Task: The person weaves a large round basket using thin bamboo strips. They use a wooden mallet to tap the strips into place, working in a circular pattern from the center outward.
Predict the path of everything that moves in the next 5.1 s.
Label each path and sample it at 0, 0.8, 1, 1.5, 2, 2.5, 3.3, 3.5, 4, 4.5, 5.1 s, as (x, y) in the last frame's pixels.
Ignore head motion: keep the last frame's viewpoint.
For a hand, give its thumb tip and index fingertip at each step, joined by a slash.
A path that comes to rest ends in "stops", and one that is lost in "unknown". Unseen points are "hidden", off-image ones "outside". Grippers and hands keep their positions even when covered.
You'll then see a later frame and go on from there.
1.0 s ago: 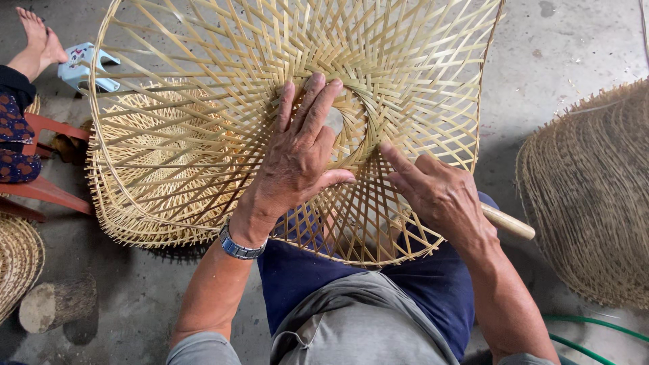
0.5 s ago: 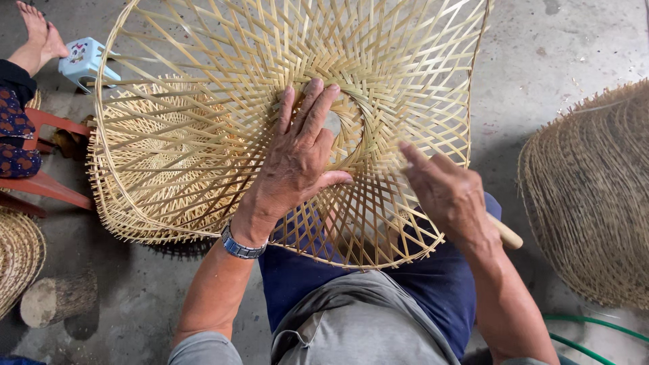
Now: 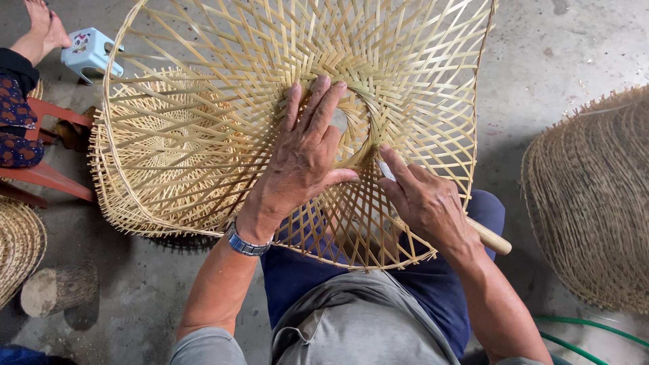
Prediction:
round woven bamboo basket frame: (329, 118) (321, 119) (321, 122) (314, 114) (318, 110) (330, 113) (326, 106) (297, 93) (254, 114) (260, 125) (268, 130)
knife with wooden handle: (456, 216) (427, 196) (427, 192) (449, 170) (476, 141) (512, 104) (448, 206) (439, 220) (423, 246) (427, 246) (428, 247)
left hand: (357, 183)/(331, 137) (355, 178)/(330, 134) (355, 179)/(329, 133) (350, 174)/(330, 132) (340, 172)/(331, 127) (348, 166)/(339, 136) (350, 144)/(354, 103) (330, 153)/(313, 119) (251, 120)/(251, 110) (271, 179)/(275, 169) (269, 215)/(274, 202)
right hand: (383, 185)/(386, 144) (406, 173)/(409, 142) (403, 171)/(413, 137) (414, 159)/(417, 132) (434, 159)/(437, 131) (409, 70)/outside (397, 109)/(388, 81) (488, 142)/(510, 115) (426, 180)/(408, 191) (418, 189)/(412, 194) (415, 198)/(413, 201)

